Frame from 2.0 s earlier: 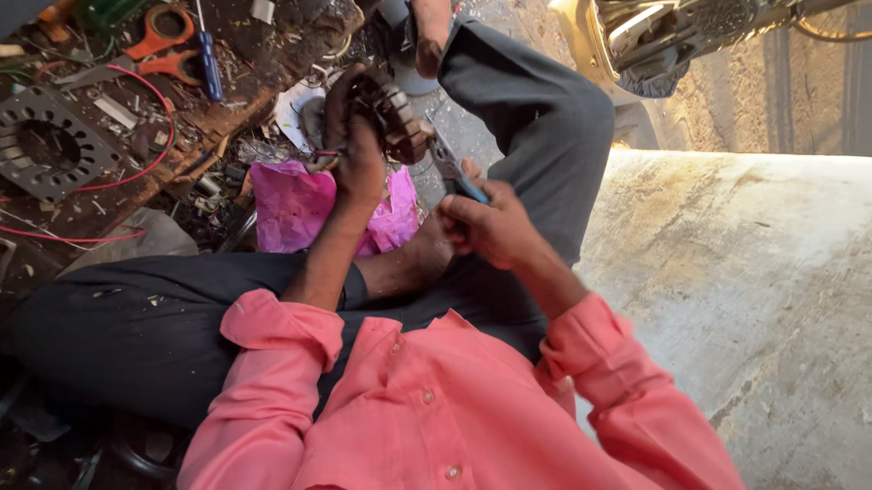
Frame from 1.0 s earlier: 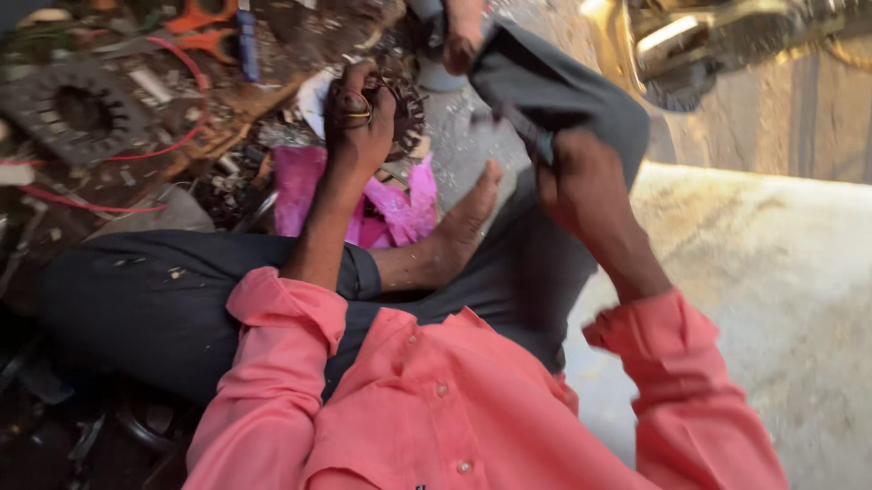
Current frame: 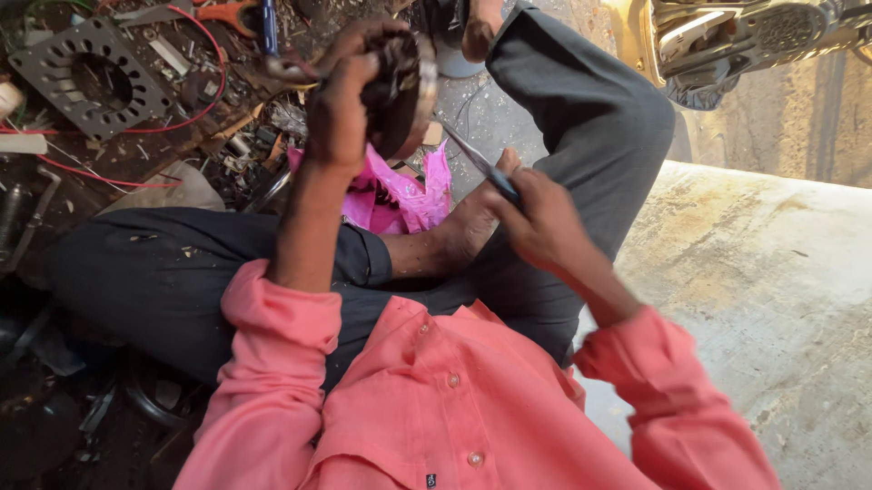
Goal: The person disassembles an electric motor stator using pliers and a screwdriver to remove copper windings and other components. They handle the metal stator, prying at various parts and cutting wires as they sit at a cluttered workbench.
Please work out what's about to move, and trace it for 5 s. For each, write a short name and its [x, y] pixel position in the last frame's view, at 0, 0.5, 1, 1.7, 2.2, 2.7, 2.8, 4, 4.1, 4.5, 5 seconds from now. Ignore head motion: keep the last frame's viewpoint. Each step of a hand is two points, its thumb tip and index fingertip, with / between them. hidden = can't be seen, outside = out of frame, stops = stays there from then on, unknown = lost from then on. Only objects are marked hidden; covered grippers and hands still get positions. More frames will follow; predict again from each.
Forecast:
round slotted metal motor stator with shaft: [399, 95] [341, 122] [327, 122] [427, 113] [423, 121] [463, 119] [452, 104] [393, 82] [394, 90] [405, 76] [394, 80]
blue-handled long-nose pliers: [488, 170] [464, 144] [439, 116] [493, 211] [461, 204] [489, 207] [501, 171] [514, 123] [490, 129] [434, 209] [464, 205]
pink plastic bag: [375, 188] [381, 204] [399, 199] stops
small copper winding piece: hidden hidden hidden hidden hidden hidden hidden [489, 95] [456, 100] [403, 200] hidden
left hand: [365, 60]/[394, 28] [283, 68]/[351, 47] [276, 52]/[345, 42] [413, 85]/[465, 85] [402, 86]/[456, 86] [440, 96]/[483, 89] [429, 82]/[446, 61] [369, 77]/[365, 28] [370, 86]/[373, 45] [378, 62]/[386, 24] [366, 60]/[412, 48]
right hand: [482, 201]/[503, 197] [334, 163]/[318, 139] [444, 158]/[441, 144] [499, 239]/[486, 245] [453, 216]/[447, 227] [503, 207]/[495, 230] [500, 184]/[498, 199] [496, 146]/[500, 162] [489, 151]/[501, 164] [459, 226]/[461, 215] [488, 230]/[489, 217]

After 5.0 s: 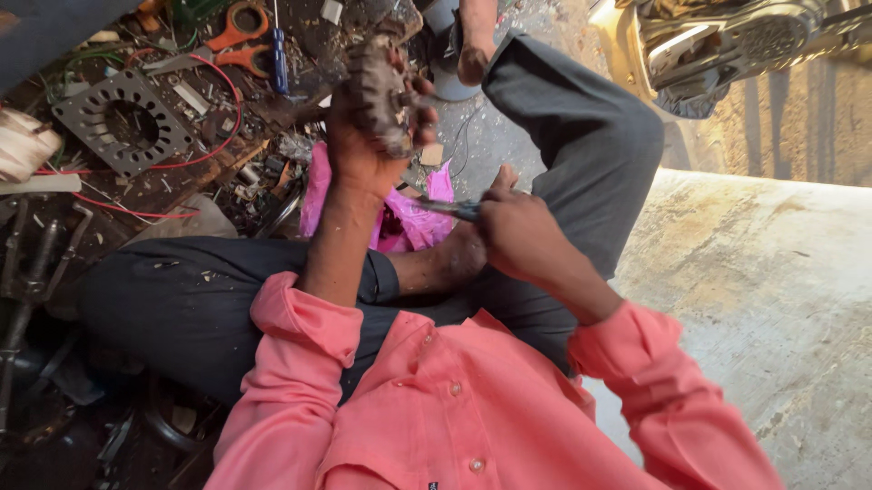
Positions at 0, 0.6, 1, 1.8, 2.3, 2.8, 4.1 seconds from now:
round slotted metal motor stator with shaft: [380, 95] [401, 122] [398, 122] [440, 130] [426, 129] [422, 113] [414, 101]
blue-handled long-nose pliers: [456, 210] [479, 196] [454, 191] [486, 212] [478, 172] [471, 142] [469, 165]
left hand: [353, 79]/[395, 65] [390, 96]/[443, 94] [393, 99]/[438, 92] [423, 133]/[432, 93] [432, 112]/[427, 71] [422, 100]/[411, 67] [406, 84]/[396, 52]
right hand: [482, 232]/[482, 220] [487, 224]/[490, 235] [454, 208]/[460, 212] [503, 227]/[505, 253] [485, 186]/[491, 184] [479, 151]/[487, 152] [469, 180]/[461, 188]

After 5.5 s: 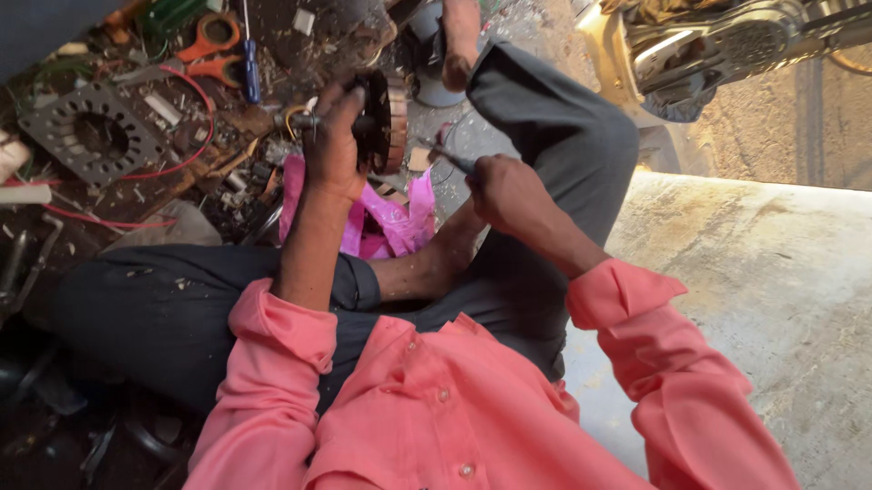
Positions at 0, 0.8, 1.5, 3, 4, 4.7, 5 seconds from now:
round slotted metal motor stator with shaft: [377, 122] [365, 112] [394, 126] [399, 151] [395, 139] [393, 139] [435, 137]
blue-handled long-nose pliers: [458, 162] [415, 228] [535, 167] [451, 147] [443, 225] [431, 219] [458, 216]
left hand: [355, 94]/[363, 73] [337, 82]/[352, 55] [368, 94]/[401, 98] [396, 103]/[421, 117] [371, 111]/[404, 104] [365, 120]/[400, 99] [402, 120]/[460, 103]
right hand: [471, 185]/[484, 182] [444, 231]/[451, 216] [485, 181]/[496, 177] [471, 174]/[480, 163] [464, 259]/[448, 272] [442, 233]/[431, 253] [482, 217]/[473, 248]

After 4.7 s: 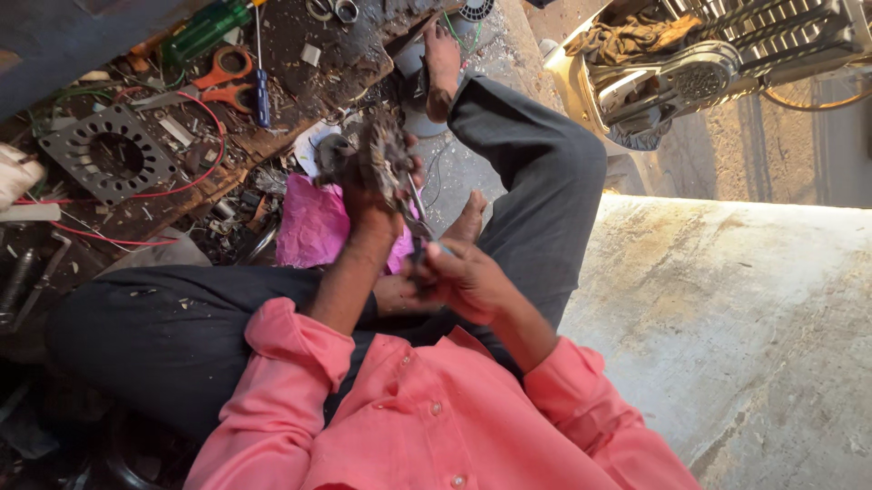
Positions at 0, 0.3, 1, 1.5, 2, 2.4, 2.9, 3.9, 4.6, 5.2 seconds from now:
round slotted metal motor stator with shaft: [384, 161] [424, 157] [420, 120] [432, 121] [456, 128] [472, 120] [366, 170] [369, 177] [429, 136] [414, 138]
blue-handled long-nose pliers: [422, 234] [448, 230] [523, 167] [469, 181] [483, 176] [489, 159] [479, 163] [460, 233] [476, 210] [454, 208]
left hand: [357, 143]/[390, 124] [392, 142]/[447, 126] [395, 94]/[411, 88] [409, 97]/[436, 89] [440, 103]/[434, 84] [459, 106]/[452, 83] [345, 147]/[343, 138] [332, 153]/[386, 159] [411, 114]/[457, 116] [405, 114]/[449, 117]
right hand: [433, 246]/[423, 267] [470, 231]/[463, 261] [519, 184]/[513, 192] [477, 200]/[469, 219] [494, 189]/[500, 190] [499, 179]/[503, 179] [484, 194]/[495, 197] [463, 257]/[457, 257] [485, 237]/[475, 249] [446, 219]/[441, 227]

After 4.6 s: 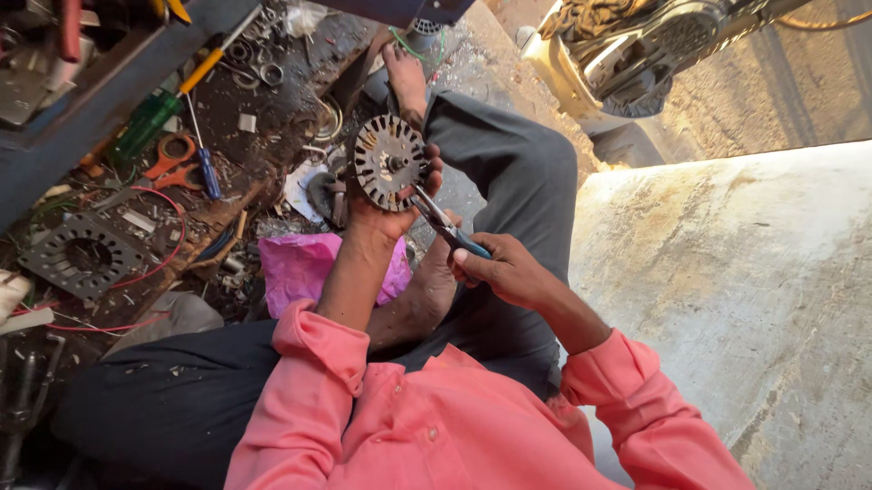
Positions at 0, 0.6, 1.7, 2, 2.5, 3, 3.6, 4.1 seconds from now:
round slotted metal motor stator with shaft: [388, 162] [378, 165] [340, 114] [351, 148] [258, 235] [255, 257] [245, 261] [205, 293]
blue-handled long-nose pliers: [447, 229] [428, 228] [515, 161] [485, 147] [387, 258] [377, 273] [330, 196] hidden
small copper winding piece: hidden [396, 205] [491, 136] [432, 122] [358, 262] hidden hidden hidden
left hand: [366, 144]/[413, 136] [364, 143]/[409, 137] [321, 94]/[354, 82] [323, 109]/[327, 105] [212, 209]/[227, 211] [204, 235]/[221, 225] [196, 241]/[219, 224] [147, 275]/[185, 246]
right hand: [458, 255]/[454, 267] [420, 242]/[419, 249] [496, 176]/[505, 192] [491, 168]/[503, 169] [418, 270]/[418, 258] [405, 276]/[409, 266] [346, 218]/[364, 205] [260, 156]/[263, 136]

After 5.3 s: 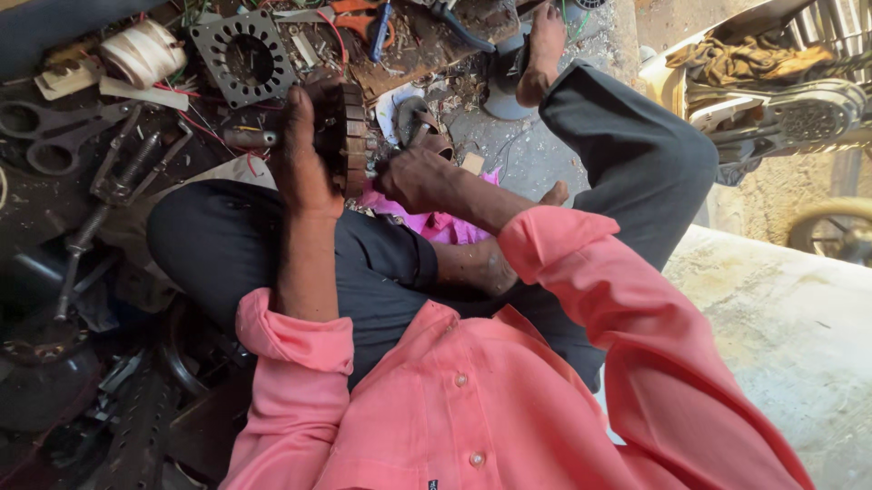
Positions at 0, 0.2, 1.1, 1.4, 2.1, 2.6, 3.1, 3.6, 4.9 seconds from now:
round slotted metal motor stator with shaft: [342, 140] [344, 139] [350, 140] [413, 129] [640, 138] [620, 140] [558, 138] [509, 142] [456, 134]
pink plastic bag: [429, 218] [428, 213] [449, 197] [457, 198] stops
left hand: [292, 95]/[326, 77] [293, 96]/[320, 74] [309, 96]/[351, 89] [385, 74]/[418, 86] [625, 94]/[630, 68] [609, 213]/[648, 74] [538, 114]/[551, 65] [479, 98]/[518, 105] [425, 97]/[456, 100]
right hand: [393, 193]/[399, 192] [388, 176]/[396, 181] [468, 184]/[461, 154] [521, 161]/[504, 131] [697, 143]/[663, 95] [668, 118]/[630, 79] [585, 107]/[557, 98] [594, 125]/[604, 98] outside

